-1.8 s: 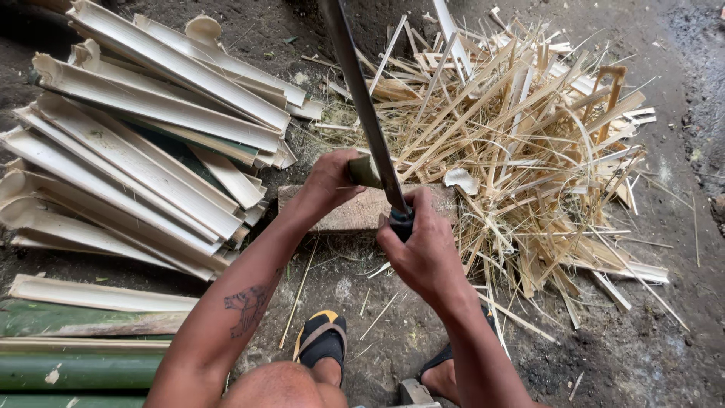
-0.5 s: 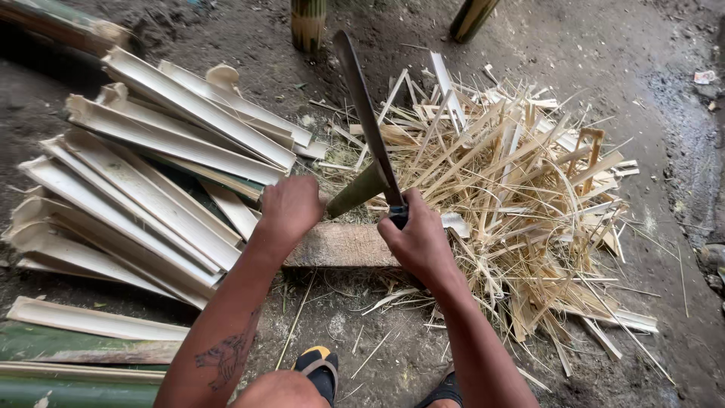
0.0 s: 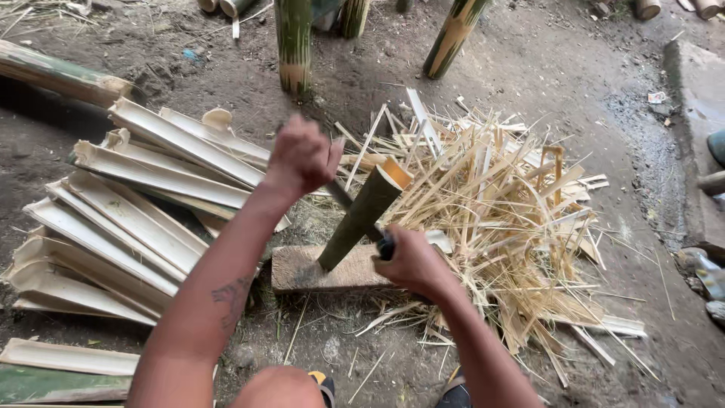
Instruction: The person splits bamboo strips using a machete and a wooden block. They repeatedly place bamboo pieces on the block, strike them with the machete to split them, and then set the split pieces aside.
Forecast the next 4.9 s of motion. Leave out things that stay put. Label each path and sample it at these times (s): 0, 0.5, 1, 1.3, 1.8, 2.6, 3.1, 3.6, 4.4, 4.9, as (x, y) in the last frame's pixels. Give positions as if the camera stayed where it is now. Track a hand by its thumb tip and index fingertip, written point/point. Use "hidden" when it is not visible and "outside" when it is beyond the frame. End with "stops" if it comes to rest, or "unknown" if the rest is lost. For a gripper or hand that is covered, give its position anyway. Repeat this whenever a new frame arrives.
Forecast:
machete with dark handle: (343, 199) (338, 237) (360, 269) (355, 278) (348, 261) (359, 244) (357, 273) (324, 321) (280, 292) (346, 287)
green-skinned bamboo piece: (361, 216) (377, 219) (396, 215) (343, 216) (321, 217) (323, 210) (327, 218) (316, 288) (295, 272) (288, 269)
pale inner bamboo strip: hidden hidden (438, 208) (427, 208) (427, 209) (461, 212) (496, 247) stops
left hand: (351, 114)/(326, 146) (351, 181)/(333, 194) (385, 185)/(368, 140) (360, 174)/(361, 189) (321, 184)/(324, 200) (329, 181)/(330, 194) (327, 193)/(330, 198) (288, 298)/(272, 289) (257, 272)/(239, 262) (242, 253)/(227, 247)
right hand: (380, 261)/(390, 252) (361, 282)/(367, 281) (356, 277)/(365, 269) (346, 288)/(353, 285) (343, 299)/(351, 297) (357, 297)/(363, 297) (357, 317)/(361, 317) (342, 374)/(354, 361) (333, 348)/(341, 336) (348, 337)/(357, 330)

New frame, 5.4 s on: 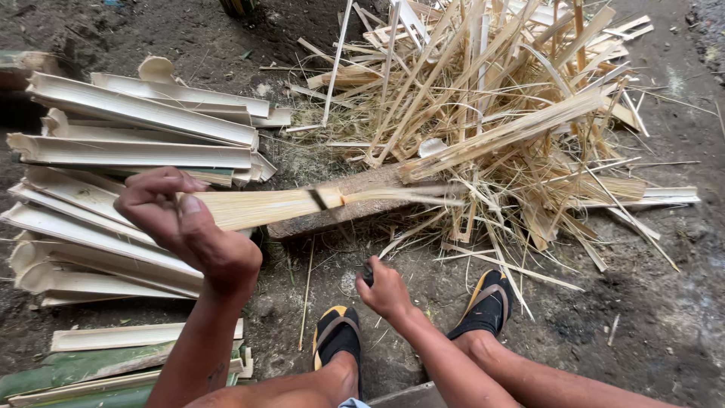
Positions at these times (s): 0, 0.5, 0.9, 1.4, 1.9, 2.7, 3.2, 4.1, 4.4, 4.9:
machete with dark handle: (340, 229) (351, 229) (306, 218) (305, 216) (340, 222) (312, 249) (341, 212) (345, 213) (370, 218) (313, 201)
green-skinned bamboo piece: (249, 209) (246, 190) (244, 201) (244, 193) (239, 188) (274, 212) (255, 213) (240, 224) (243, 213) (268, 189)
left hand: (189, 197)/(180, 189) (173, 162)/(184, 199) (170, 180)/(187, 216) (165, 171)/(185, 204) (156, 156)/(168, 195) (230, 193)/(227, 218) (217, 201)/(208, 239) (166, 229)/(179, 247) (164, 201)/(196, 199) (256, 189)/(235, 186)
right hand: (362, 272)/(370, 267) (362, 284)/(374, 288) (335, 287)/(345, 279) (339, 273)/(347, 269) (362, 263)/(369, 260) (344, 297)/(353, 290) (379, 280)/(386, 280) (384, 257)/(391, 255) (392, 264)/(399, 266) (345, 281)/(353, 281)

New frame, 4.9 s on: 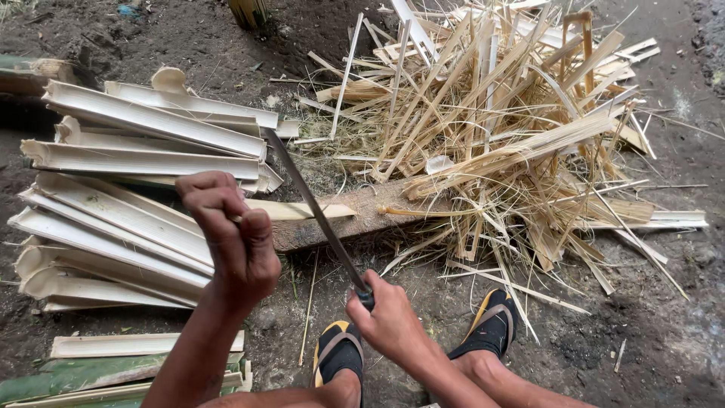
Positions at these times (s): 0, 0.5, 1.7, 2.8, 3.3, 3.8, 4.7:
machete with dark handle: (321, 220) (369, 224) (375, 227) (368, 233) (345, 222) (318, 235) (324, 246)
green-skinned bamboo piece: (278, 211) (266, 187) (255, 172) (232, 201) (221, 196) (218, 201) (230, 219)
left hand: (266, 212)/(245, 207) (219, 152)/(208, 161) (205, 137)/(194, 121) (180, 177)/(196, 178) (159, 179)/(174, 196) (162, 182)/(183, 196) (169, 220)/(242, 212)
right hand: (350, 302)/(358, 302) (380, 262)/(385, 261) (382, 266)/(389, 264) (376, 279)/(381, 290) (351, 254)/(361, 267) (343, 277)/(354, 281) (346, 293)/(352, 299)

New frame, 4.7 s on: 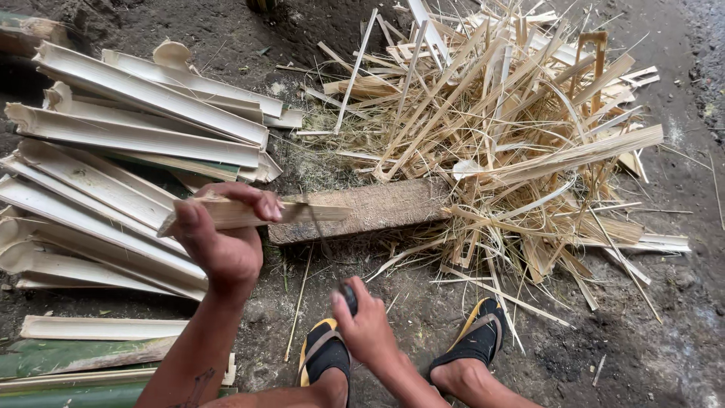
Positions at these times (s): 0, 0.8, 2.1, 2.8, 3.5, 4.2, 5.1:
machete with dark handle: (324, 244) (369, 248) (368, 229) (208, 303) (246, 249) (305, 167) (375, 147)
green-skinned bamboo piece: (252, 213) (240, 200) (222, 144) (66, 377) (72, 346) stops
curved bamboo piece with pale inside: (96, 230) (96, 230) (96, 230) (96, 230) (94, 232) (97, 225) (363, 210)
left hand: (177, 207)/(252, 204) (213, 170)/(216, 170) (274, 152)/(258, 158) (152, 316)/(115, 316) (174, 258)/(165, 262) outside (383, 225)/(371, 188)
right hand: (344, 293)/(348, 299) (378, 293)/(383, 299) (377, 269)/(380, 282) (248, 326)/(269, 321) (277, 286)/(291, 291) (316, 254)/(324, 229) (402, 291)/(399, 255)

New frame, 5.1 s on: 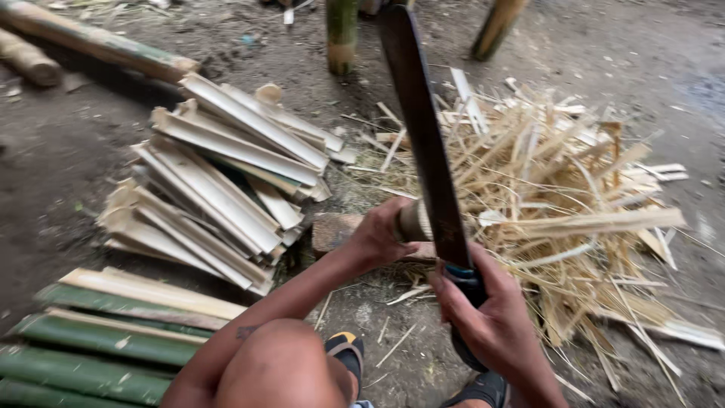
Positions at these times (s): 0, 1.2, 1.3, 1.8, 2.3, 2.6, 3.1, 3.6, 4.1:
machete with dark handle: (431, 170) (425, 161) (426, 163) (420, 167) (425, 162) (435, 162) (423, 142) (435, 144) (442, 138)
curved bamboo piece with pale inside: (410, 221) (402, 222) (402, 224) (402, 226) (410, 220) (418, 218) (412, 207) (414, 172) (438, 149)
left hand: (418, 247)/(414, 213) (414, 247)/(406, 219) (414, 248)/(405, 221) (415, 248)/(406, 223) (421, 243)/(410, 221) (420, 242)/(409, 222) (405, 249)/(381, 211) (421, 70)/(375, 96) (408, 56)/(382, 87)
right hand: (435, 281)/(435, 257) (425, 285)/(426, 263) (425, 286)/(426, 261) (424, 292)/(426, 271) (430, 285)/(456, 269) (445, 282)/(467, 273) (460, 259)/(476, 249) (455, 227)/(470, 209) (467, 216)/(471, 198)

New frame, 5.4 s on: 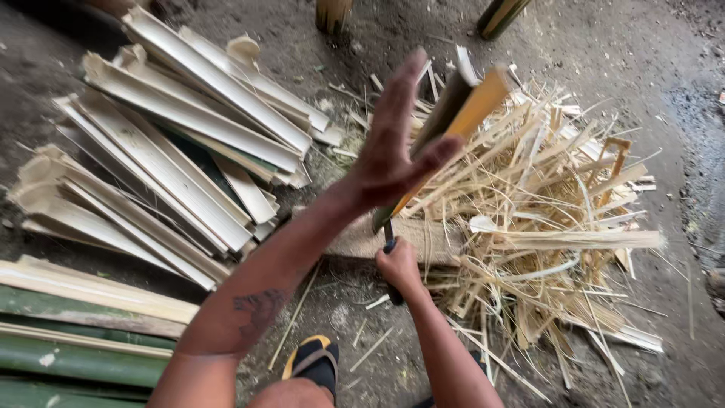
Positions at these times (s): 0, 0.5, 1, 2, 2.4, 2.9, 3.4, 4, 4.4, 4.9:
machete with dark handle: (389, 232) (383, 218) (385, 238) (392, 220) (420, 262) (395, 272) (369, 234) (322, 218) (388, 245) (376, 248)
curved bamboo piece with pale inside: (431, 136) (376, 175) (395, 171) (376, 167) (378, 188) (372, 199) (365, 229) (347, 202) (356, 202) (357, 224)
yellowish inner bamboo strip: (462, 127) (505, 199) (508, 206) (498, 262) (537, 287) (578, 324) stops
left hand: (447, 138)/(418, 58) (400, 138)/(385, 155) (411, 136)/(402, 148) (379, 117)/(374, 128) (367, 122)/(368, 136) (376, 146)/(347, 157) (358, 188)/(339, 204) (317, 143)/(301, 173) (361, 172)/(324, 192) (355, 197)/(310, 215)
right hand: (376, 247)/(385, 248) (370, 267)/(378, 265) (376, 268)/(382, 269) (375, 273)/(380, 275) (410, 300)/(414, 293) (382, 314)/(388, 318) (371, 326)/(369, 326) (349, 298)/(352, 295) (390, 300)/(393, 307) (393, 321)/(393, 318)

